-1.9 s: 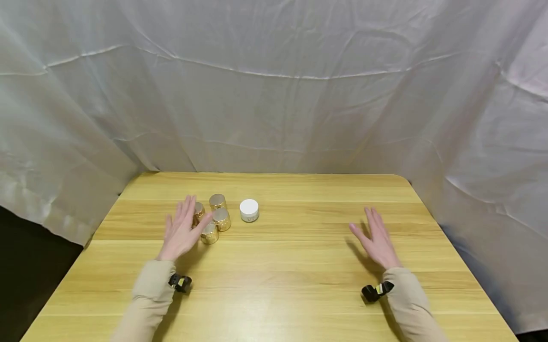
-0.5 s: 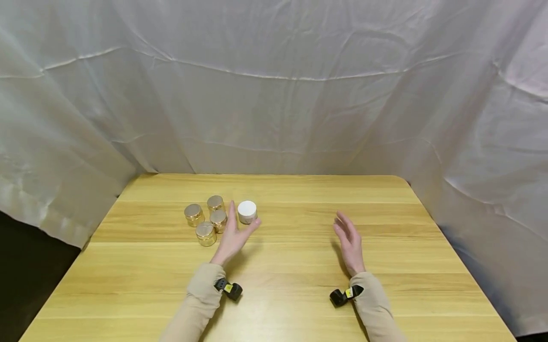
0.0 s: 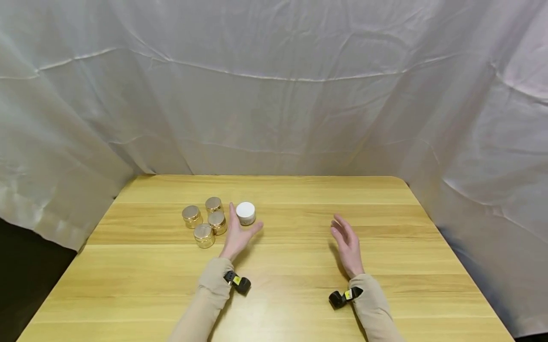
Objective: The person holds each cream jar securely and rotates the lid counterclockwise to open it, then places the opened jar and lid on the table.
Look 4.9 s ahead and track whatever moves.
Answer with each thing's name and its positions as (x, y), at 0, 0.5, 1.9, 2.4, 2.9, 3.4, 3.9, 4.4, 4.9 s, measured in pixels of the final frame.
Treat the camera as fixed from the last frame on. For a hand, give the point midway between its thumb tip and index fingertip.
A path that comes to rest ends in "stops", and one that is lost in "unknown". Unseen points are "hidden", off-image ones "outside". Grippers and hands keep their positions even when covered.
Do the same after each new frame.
white cream jar: (246, 217) (246, 216) (252, 222) (256, 227) (261, 227) (260, 224) (259, 224) (261, 224) (269, 226)
white jar lid: (245, 210) (245, 210) (252, 217) (255, 220) (259, 220) (256, 218) (254, 217) (260, 216) (270, 217)
left hand: (247, 213) (246, 211) (249, 216) (256, 222) (264, 226) (263, 224) (262, 223) (264, 222) (270, 222)

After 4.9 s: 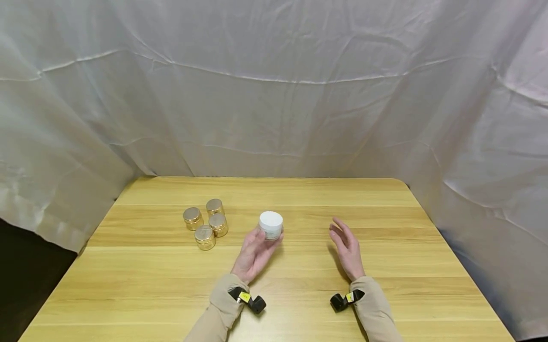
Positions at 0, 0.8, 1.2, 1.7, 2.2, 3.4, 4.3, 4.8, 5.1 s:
white cream jar: (271, 228) (280, 233) (282, 235) stops
white jar lid: (271, 219) (282, 225) (286, 228) (288, 230) stops
left hand: (271, 224) (277, 225) (280, 227) (281, 229) stops
right hand: (334, 225) (305, 224) (290, 230) (284, 235) (283, 236) (285, 233) stops

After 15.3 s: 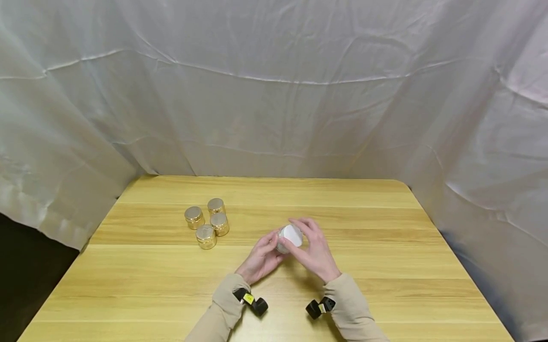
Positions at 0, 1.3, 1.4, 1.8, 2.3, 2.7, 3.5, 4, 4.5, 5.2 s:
white jar lid: (292, 236) (292, 237) (292, 237) (296, 239) (305, 236) (313, 233) (329, 228) (330, 229) (332, 226) (334, 222)
left hand: (286, 232) (286, 232) (286, 232) (286, 232) (286, 231) (285, 231) (287, 233) (290, 242) (293, 242) (296, 241)
right hand: (286, 231) (286, 235) (286, 236) (290, 241) (303, 238) (316, 237) (331, 235) (333, 236) (333, 231) (338, 225)

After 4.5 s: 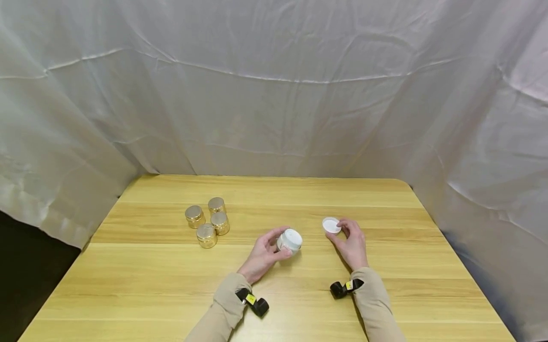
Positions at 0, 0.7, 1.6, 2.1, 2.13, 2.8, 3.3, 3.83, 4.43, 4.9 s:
white cream jar: (289, 243) (290, 242) (311, 226) (313, 222) stops
left hand: (293, 241) (296, 240) (317, 224) (318, 221) (318, 221) (319, 218) (307, 221) (243, 218) (212, 220) (212, 222)
right hand: (333, 231) (338, 225) (342, 224) (345, 224) (344, 224) (344, 226) stops

